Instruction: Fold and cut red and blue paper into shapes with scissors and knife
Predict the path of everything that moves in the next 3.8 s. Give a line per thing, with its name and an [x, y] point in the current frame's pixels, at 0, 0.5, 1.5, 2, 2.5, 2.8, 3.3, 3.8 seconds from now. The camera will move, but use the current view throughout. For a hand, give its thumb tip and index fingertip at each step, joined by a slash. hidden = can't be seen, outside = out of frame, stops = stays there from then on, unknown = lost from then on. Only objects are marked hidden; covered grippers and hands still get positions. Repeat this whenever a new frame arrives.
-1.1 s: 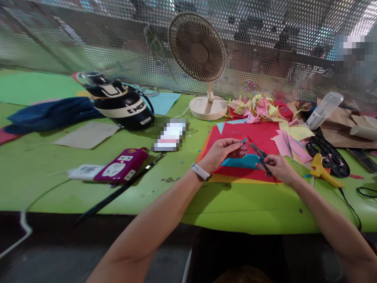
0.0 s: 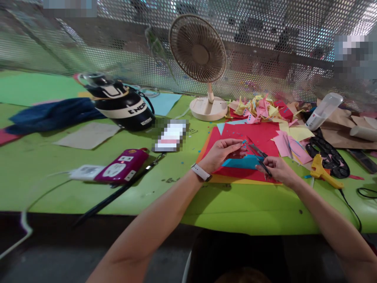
small black-handled scissors: [262, 163] [262, 163] [289, 148] [290, 150] stops
small blue paper piece: [244, 143] [243, 144] [221, 128] [223, 133] [224, 138] [223, 132] hidden hidden
yellow hot glue gun: [320, 171] [320, 171] [320, 171] [320, 171] [320, 171] [320, 171] [320, 170] [328, 155]
left hand: [242, 146]/[244, 143] [242, 146]/[243, 144] [218, 127]/[219, 126] unknown
right hand: [254, 169]/[263, 171] [254, 169]/[263, 170] [285, 149]/[292, 155] [290, 153]/[294, 155] [298, 140]/[298, 144] [312, 137]/[309, 142] [320, 176]/[320, 167] [319, 158]/[318, 157]

